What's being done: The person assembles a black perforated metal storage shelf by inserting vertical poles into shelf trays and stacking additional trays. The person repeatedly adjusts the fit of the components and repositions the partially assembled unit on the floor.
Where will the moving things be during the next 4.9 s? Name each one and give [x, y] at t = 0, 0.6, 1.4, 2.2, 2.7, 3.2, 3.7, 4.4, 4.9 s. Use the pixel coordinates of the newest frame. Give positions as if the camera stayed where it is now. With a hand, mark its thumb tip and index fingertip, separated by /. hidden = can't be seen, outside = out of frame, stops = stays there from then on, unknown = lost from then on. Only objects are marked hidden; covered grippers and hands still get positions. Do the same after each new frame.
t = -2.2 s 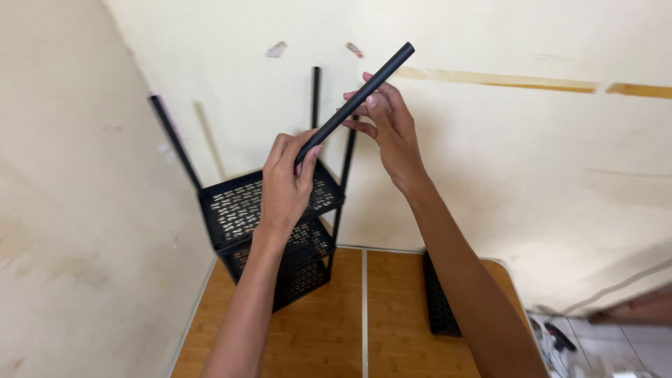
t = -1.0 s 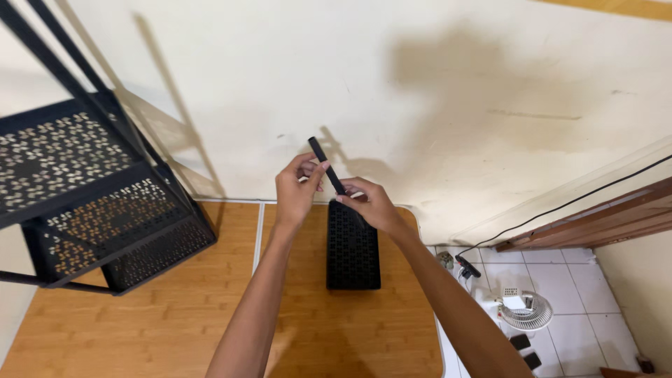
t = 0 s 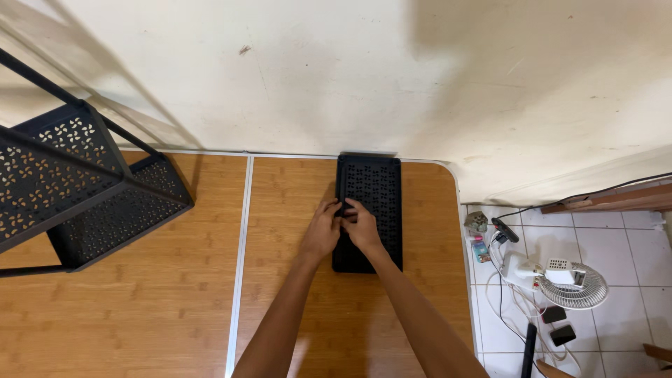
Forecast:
black three-tier perforated shelf unit: [74, 187] [74, 187] [74, 187] [74, 156] [105, 184] [116, 179] [114, 182] [134, 203] [142, 204]
left hand: [337, 217]/[340, 202] [269, 202]/[276, 178] outside outside outside outside outside outside outside
right hand: [341, 219]/[348, 199] [289, 188]/[287, 162] outside outside outside outside [43, 212]/outside outside outside

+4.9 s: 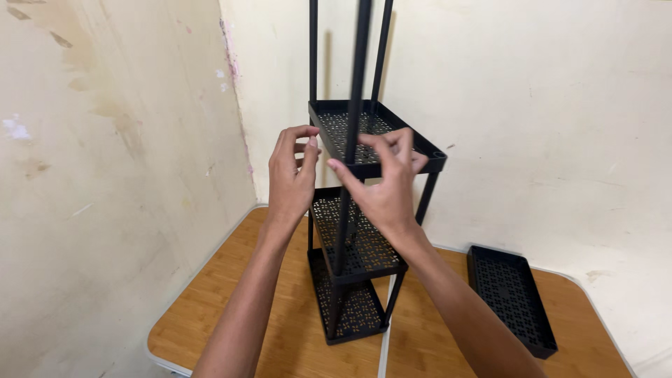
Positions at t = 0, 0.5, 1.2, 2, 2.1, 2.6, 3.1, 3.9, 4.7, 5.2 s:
black three-tier perforated shelf unit: [357, 215] [339, 227] [347, 197] [346, 195] [343, 195] [342, 196] [344, 196] [341, 196] [346, 199] [347, 200]
left hand: [313, 139]/[316, 135] [273, 96]/[259, 85] [289, 100]/[294, 103] [285, 101]/[293, 79] [281, 100]/[284, 82] [283, 106]/[280, 84] [282, 105]/[285, 82] [281, 103]/[276, 83] [287, 119]/[280, 106] [282, 114]/[286, 101]
right hand: [330, 168]/[357, 142] [425, 137]/[428, 141] [380, 116]/[369, 109] [358, 113]/[360, 131] [351, 113]/[365, 123] [341, 146]/[353, 128] [339, 151]/[351, 132] stops

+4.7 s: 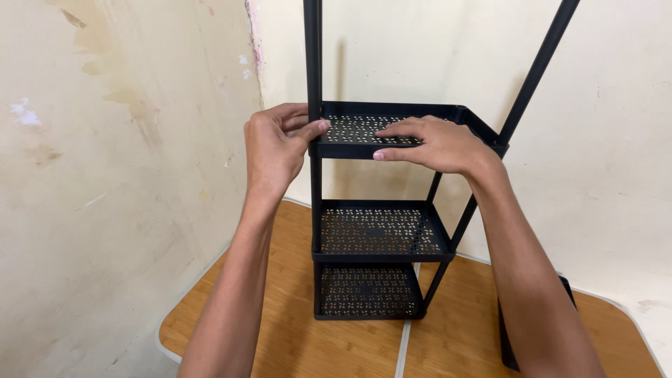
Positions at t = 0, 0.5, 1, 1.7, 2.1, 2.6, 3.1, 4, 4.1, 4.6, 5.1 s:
black three-tier perforated shelf unit: [380, 215] [381, 217] [379, 216] [375, 214] [342, 212] stops
left hand: [323, 123]/[317, 109] [319, 118]/[324, 103] [317, 126]/[318, 100] [312, 117]/[320, 96] [271, 113]/[275, 91] [277, 114]/[270, 90] [264, 111]/[261, 87] [272, 123]/[262, 97] [277, 119]/[275, 90] [275, 118]/[272, 89] [273, 121]/[257, 95]
right hand: [378, 162]/[388, 138] [376, 166]/[386, 141] [375, 166]/[385, 141] [387, 165]/[374, 139] [348, 158]/[346, 135] [465, 76]/[455, 66] [463, 82]/[452, 89] stops

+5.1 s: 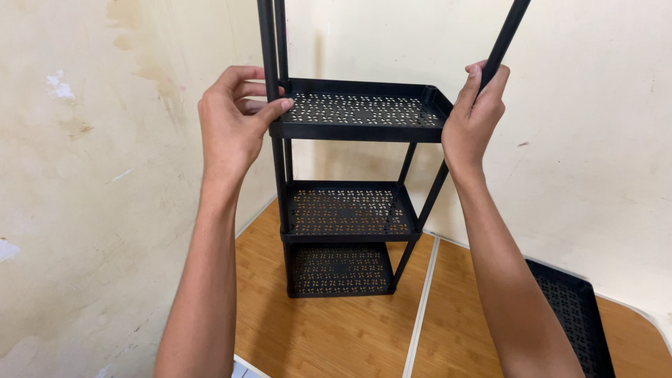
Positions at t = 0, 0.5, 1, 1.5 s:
left hand: [280, 105]/[265, 79] [277, 97]/[266, 78] [275, 99]/[274, 73] [304, 96]/[294, 73]
right hand: [478, 69]/[466, 75] [476, 72]/[495, 52] [358, 138]/[370, 118] [417, 131]/[380, 113]

